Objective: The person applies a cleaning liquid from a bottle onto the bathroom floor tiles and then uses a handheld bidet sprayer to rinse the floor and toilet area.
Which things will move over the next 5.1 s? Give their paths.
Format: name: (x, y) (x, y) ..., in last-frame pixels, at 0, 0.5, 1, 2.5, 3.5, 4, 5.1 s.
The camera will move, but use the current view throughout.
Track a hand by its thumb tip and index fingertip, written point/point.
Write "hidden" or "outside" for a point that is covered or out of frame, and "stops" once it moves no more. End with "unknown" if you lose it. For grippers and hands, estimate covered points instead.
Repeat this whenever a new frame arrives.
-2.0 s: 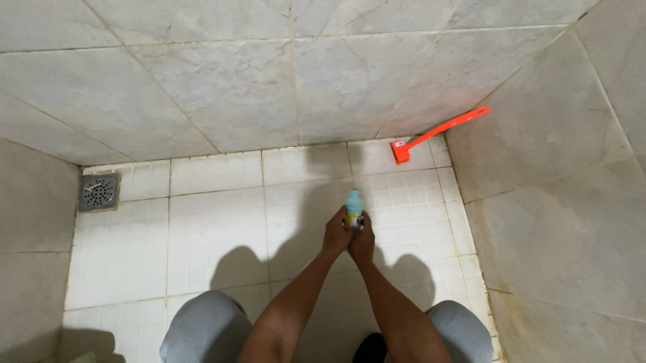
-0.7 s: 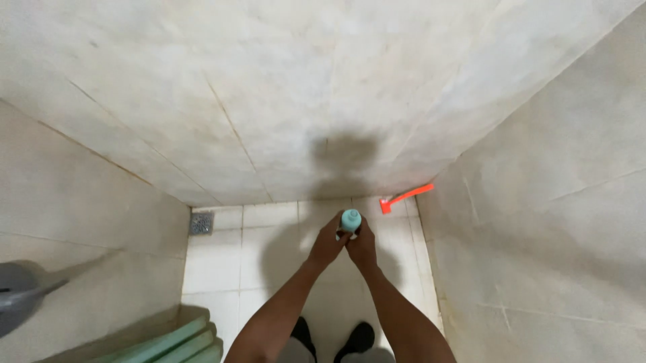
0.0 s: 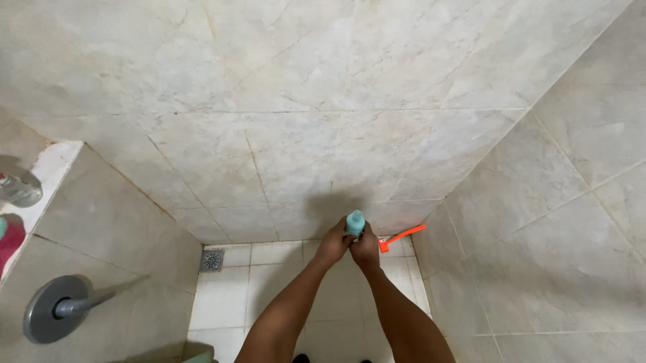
light blue cleaner bottle: (354, 225) (333, 190) (221, 201) outside outside outside outside
left hand: (354, 235)/(351, 217) (333, 200)/(328, 184) (227, 210)/(205, 199) outside outside outside outside
right hand: (349, 234)/(357, 219) (329, 198)/(335, 186) (221, 213)/(219, 194) outside outside outside outside

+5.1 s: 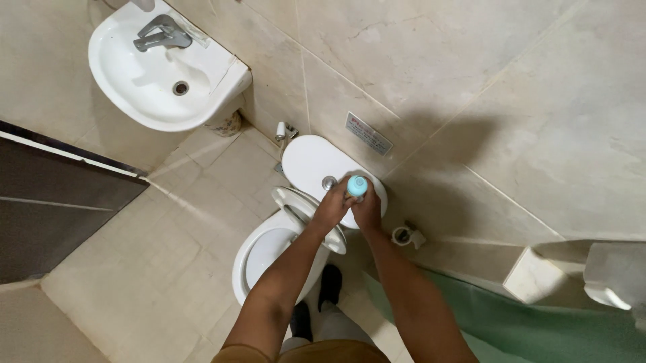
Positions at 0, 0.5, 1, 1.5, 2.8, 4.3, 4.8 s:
purple bottle cap: hidden (333, 194) (335, 184) (338, 170) (355, 190) stops
left hand: (357, 199)/(353, 175) (334, 197)/(335, 176) (333, 195)/(338, 184) (337, 174)/(336, 160) (359, 197)/(356, 175) (357, 195)/(353, 177) (360, 195)/(351, 181)

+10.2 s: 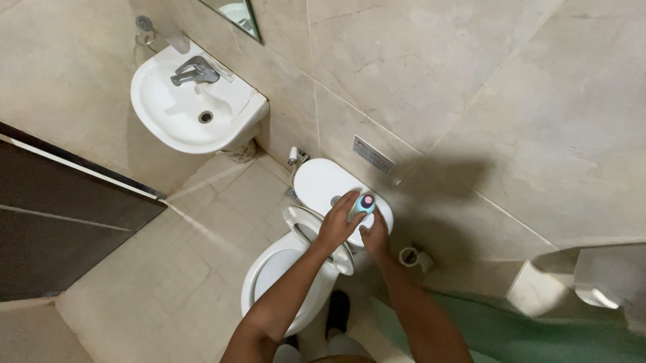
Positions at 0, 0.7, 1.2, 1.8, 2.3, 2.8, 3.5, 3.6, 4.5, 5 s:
light blue cleaner bottle: (363, 207) (364, 190) stops
purple bottle cap: (367, 201) (368, 180) stops
left hand: (362, 214)/(359, 193) (303, 301)/(304, 285) (293, 321)/(294, 305) (296, 320)/(296, 304) (298, 324)/(297, 307) (270, 346)/(272, 328) (269, 341)/(269, 322) (271, 336)/(272, 317) (250, 236)/(252, 221) (262, 172)/(260, 159)
right hand: (361, 227)/(372, 202) (347, 294)/(353, 279) (338, 311)/(348, 298) (336, 307)/(343, 294) (329, 316)/(337, 299) (310, 337)/(319, 322) (309, 332)/(318, 317) (313, 326)/(321, 311) (277, 240)/(290, 228) (270, 175)/(280, 162)

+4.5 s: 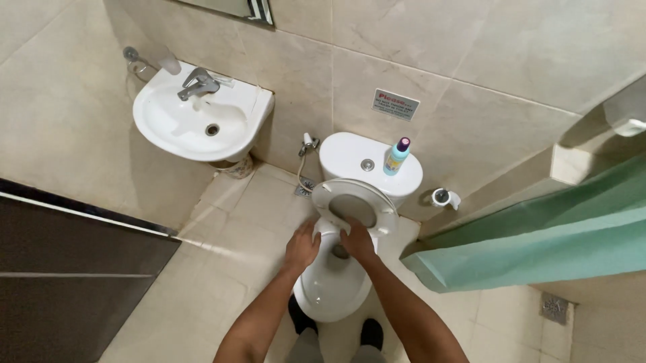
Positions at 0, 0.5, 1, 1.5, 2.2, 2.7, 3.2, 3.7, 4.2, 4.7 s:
white handheld bidet sprayer: (307, 141) (307, 141) (307, 141) (307, 151) (310, 155) (312, 158) (312, 154) (309, 154) (312, 162) (305, 169)
left hand: (318, 233)/(312, 220) (304, 173)/(298, 163) (304, 153)/(301, 146) (307, 150)/(299, 138) (309, 157)/(306, 143) (302, 149)/(308, 139) (307, 147)/(307, 133) (305, 152)/(305, 132) (306, 162)/(304, 151) (303, 174)/(298, 161)
right hand: (342, 230)/(348, 216) (313, 173)/(318, 159) (310, 152)/(312, 140) (309, 147)/(308, 134) (304, 151)/(303, 138) (315, 151)/(308, 140) (321, 150)/(317, 137) (311, 152)/(313, 134) (301, 160)/(301, 147) (295, 170)/(294, 158)

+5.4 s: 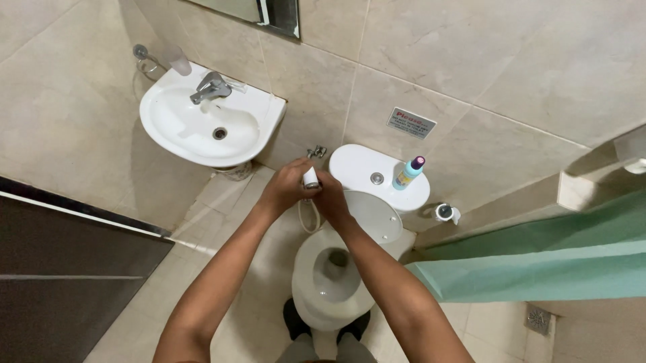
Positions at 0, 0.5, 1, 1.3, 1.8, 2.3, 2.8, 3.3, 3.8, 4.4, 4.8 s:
white handheld bidet sprayer: (310, 179) (311, 180) (308, 184) (305, 189) (325, 212) (349, 231) (382, 257) (386, 269) (377, 288) (415, 336) outside
left hand: (318, 190)/(314, 168) (318, 190)/(313, 174) (316, 198)/(311, 166) (314, 206)/(305, 168) (340, 231)/(325, 196) (367, 247)/(346, 219) (386, 274)/(380, 250) (389, 285)/(383, 259) (378, 305)/(377, 279) (418, 357)/(416, 327) outside
right hand: (309, 184)/(309, 178) (309, 183)/(309, 177) (308, 189)/(308, 183) (304, 196)/(305, 189) (319, 223)/(320, 206) (328, 241)/(341, 224) (362, 254)/(371, 250) (367, 264)/(373, 260) (362, 277)/(368, 277) (391, 317)/(400, 321) (424, 357)/(426, 360)

